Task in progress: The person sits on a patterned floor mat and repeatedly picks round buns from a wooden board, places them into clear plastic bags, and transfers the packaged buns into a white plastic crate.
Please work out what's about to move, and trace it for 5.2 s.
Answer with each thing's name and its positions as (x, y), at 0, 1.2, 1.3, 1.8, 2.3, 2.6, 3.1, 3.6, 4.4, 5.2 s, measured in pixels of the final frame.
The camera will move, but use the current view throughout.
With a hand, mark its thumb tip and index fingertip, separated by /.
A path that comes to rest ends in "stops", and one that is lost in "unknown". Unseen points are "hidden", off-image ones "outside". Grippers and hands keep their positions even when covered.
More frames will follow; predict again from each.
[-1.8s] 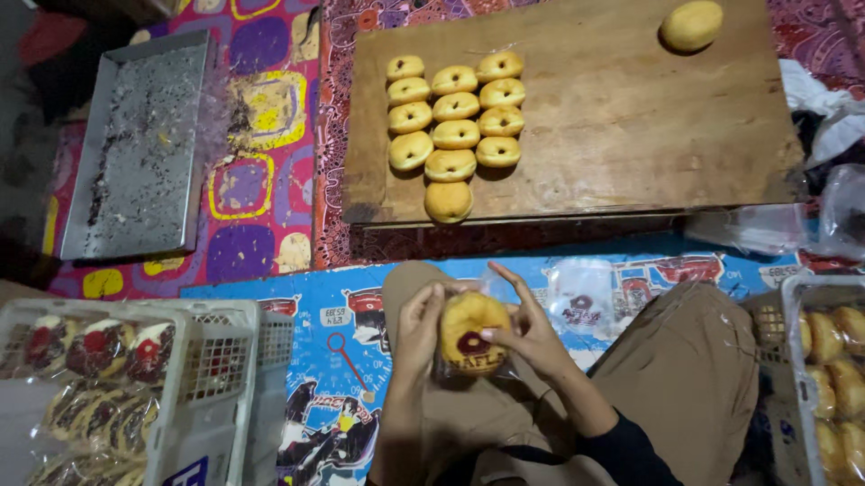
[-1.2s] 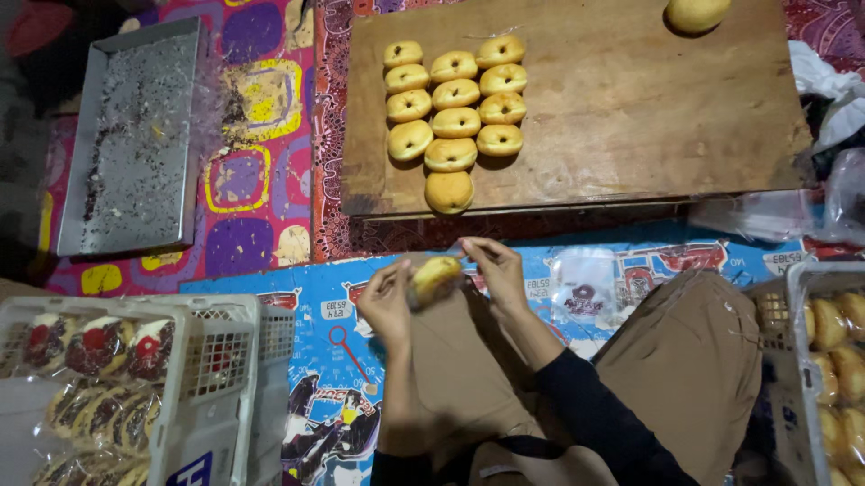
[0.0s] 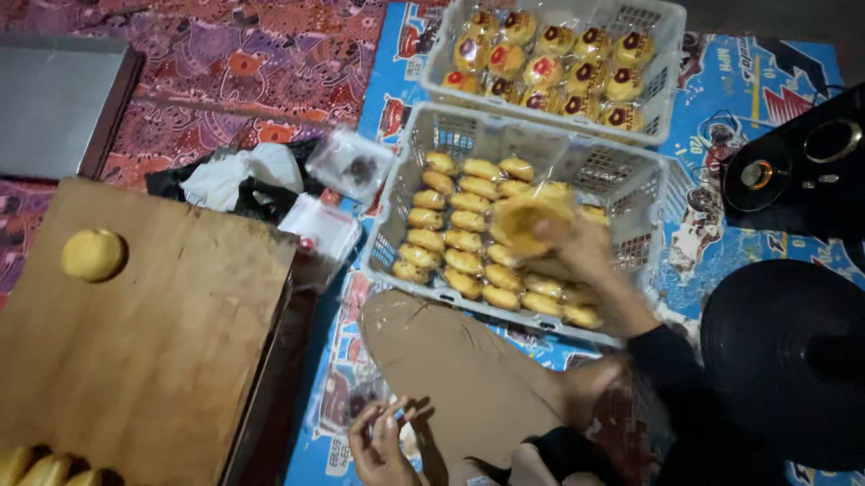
clear printed plastic bag: hidden hidden hidden (335, 422) (324, 429) outside outside outside outside outside
left hand: (392, 421)/(377, 411) outside outside outside (381, 434)/(368, 411) outside outside outside outside outside
right hand: (544, 234)/(553, 225) (375, 393)/(363, 380) (345, 390)/(333, 383) (340, 396)/(339, 396) (375, 422)/(346, 410) outside outside outside outside outside

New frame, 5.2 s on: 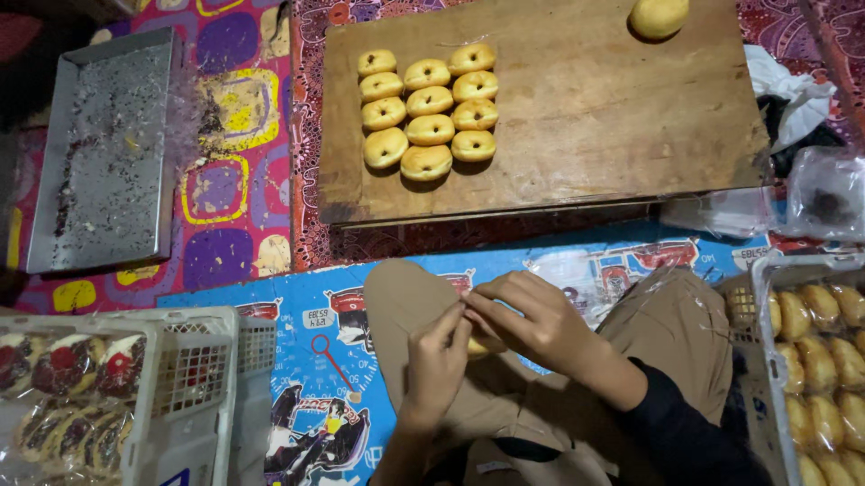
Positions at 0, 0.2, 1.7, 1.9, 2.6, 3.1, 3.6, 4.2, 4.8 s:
round golden bun: (480, 343) (482, 345) (464, 308) (456, 338) (410, 303) (490, 243) (484, 248) stops
round golden bun: (426, 162) (426, 162) (426, 162) (426, 162) (426, 162) (426, 162) (426, 162) (434, 171) (447, 259)
clear printed plastic bag: (480, 340) (481, 342) (463, 313) (456, 343) (413, 302) (490, 243) (484, 248) stops
clear printed plastic bag: hidden hidden hidden hidden hidden (561, 276) (584, 264) (358, 262) (410, 262)
left hand: (464, 316)/(464, 299) (469, 320)/(468, 320) (414, 316)/(397, 288) (435, 293)/(448, 295) (388, 312)/(386, 319) (474, 239)/(469, 241) (592, 305)/(599, 295) (319, 269)/(328, 262) (386, 273)/(406, 241)
right hand: (476, 319)/(470, 293) (479, 325)/(469, 299) (457, 329)/(477, 253) (476, 310)/(458, 286) (446, 301)/(449, 306) (571, 270)/(570, 268) (568, 283)/(564, 247) (409, 186)/(459, 161) (446, 286)/(478, 250)

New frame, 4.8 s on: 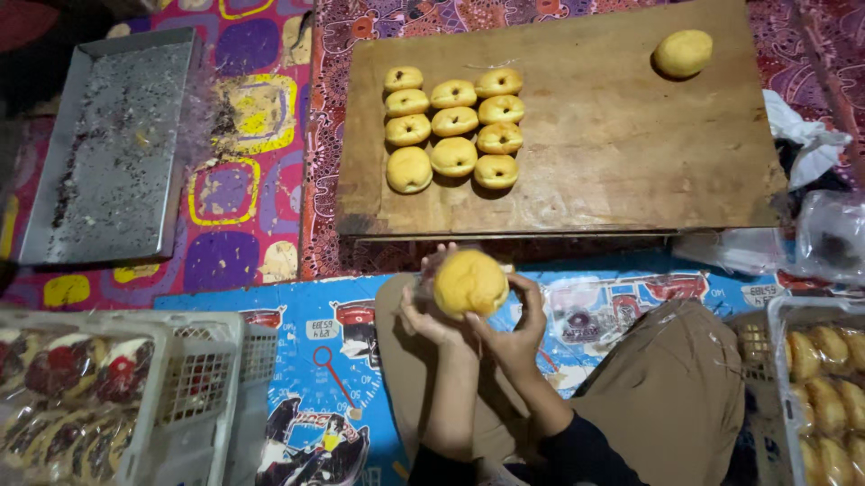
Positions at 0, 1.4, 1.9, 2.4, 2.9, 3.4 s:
round golden bun: (469, 283) (509, 326) (542, 354) (548, 385) (528, 370) (486, 300)
clear printed plastic bag: (430, 283) (512, 329) (550, 361) (555, 388) (547, 368) (489, 300)
left hand: (404, 293)/(427, 261) (469, 292)/(461, 267) (526, 332)/(528, 319) (527, 340)/(529, 333) (519, 343)/(523, 337) (494, 345)/(467, 305)
right hand: (468, 312)/(503, 278) (517, 317)/(510, 303) (539, 338)/(538, 323) (558, 352)/(543, 330) (564, 324)/(573, 322) (480, 332)/(511, 262)

